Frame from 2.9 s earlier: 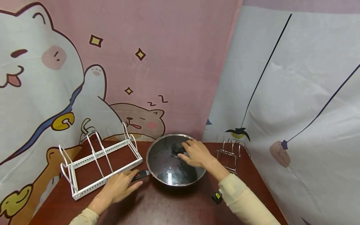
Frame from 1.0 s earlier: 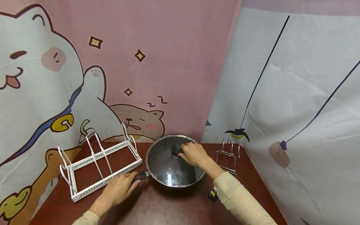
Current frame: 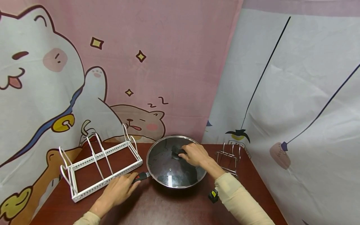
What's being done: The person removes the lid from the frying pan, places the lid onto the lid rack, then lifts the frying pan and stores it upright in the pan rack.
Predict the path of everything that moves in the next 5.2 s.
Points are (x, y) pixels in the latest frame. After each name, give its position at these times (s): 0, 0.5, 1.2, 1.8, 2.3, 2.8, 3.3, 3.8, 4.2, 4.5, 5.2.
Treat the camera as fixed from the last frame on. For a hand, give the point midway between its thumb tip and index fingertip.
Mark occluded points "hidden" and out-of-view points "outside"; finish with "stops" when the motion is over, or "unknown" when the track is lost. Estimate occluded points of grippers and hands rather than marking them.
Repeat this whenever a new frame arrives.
glass pan lid with black handle: (177, 161) (176, 161) (176, 160) (174, 160) (173, 158) (175, 154) (180, 150) (185, 147) (188, 145) (191, 144) (197, 143)
right hand: (185, 154) (184, 153) (185, 151) (186, 151) (187, 149) (190, 147) (193, 146) (197, 147) (199, 147) (204, 151) (209, 151)

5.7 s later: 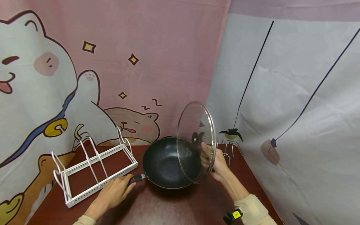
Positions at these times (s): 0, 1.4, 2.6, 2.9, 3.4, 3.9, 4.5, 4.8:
glass pan lid with black handle: (196, 142) (213, 141) (222, 143) (224, 142) (229, 142) (234, 143) (241, 143) (244, 143)
left hand: (137, 182) (138, 179) (160, 170) (166, 168) (176, 166) (188, 164) (199, 161) (205, 159)
right hand: (209, 150) (224, 151) (231, 152) (233, 152) (238, 152) (244, 153) (251, 154) (255, 154)

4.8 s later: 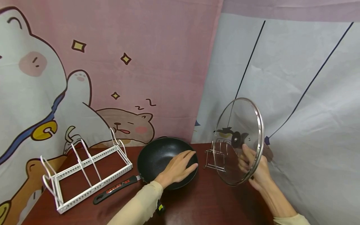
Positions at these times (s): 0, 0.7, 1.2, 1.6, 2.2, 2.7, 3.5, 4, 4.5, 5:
glass pan lid with black handle: (238, 141) (244, 141) (247, 140) (247, 139) (245, 136) (241, 135) (238, 136) stops
left hand: (200, 158) (212, 155) (217, 153) stops
right hand: (249, 152) (254, 151) (259, 152) (257, 150) (256, 146) (253, 144) (251, 146) stops

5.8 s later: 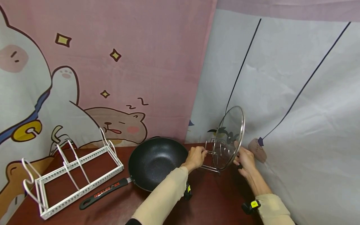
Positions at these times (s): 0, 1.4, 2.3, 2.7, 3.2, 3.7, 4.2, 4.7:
left hand: (211, 153) (211, 152) (210, 153) (211, 152) (209, 149) (207, 148) (202, 149) (195, 153)
right hand: (242, 148) (233, 147) stops

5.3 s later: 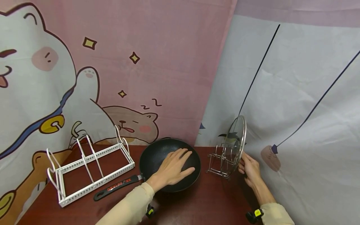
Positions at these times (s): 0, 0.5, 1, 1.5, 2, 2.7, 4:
left hand: (197, 161) (183, 165) (166, 169) (149, 176) (138, 180) (131, 183) (128, 186)

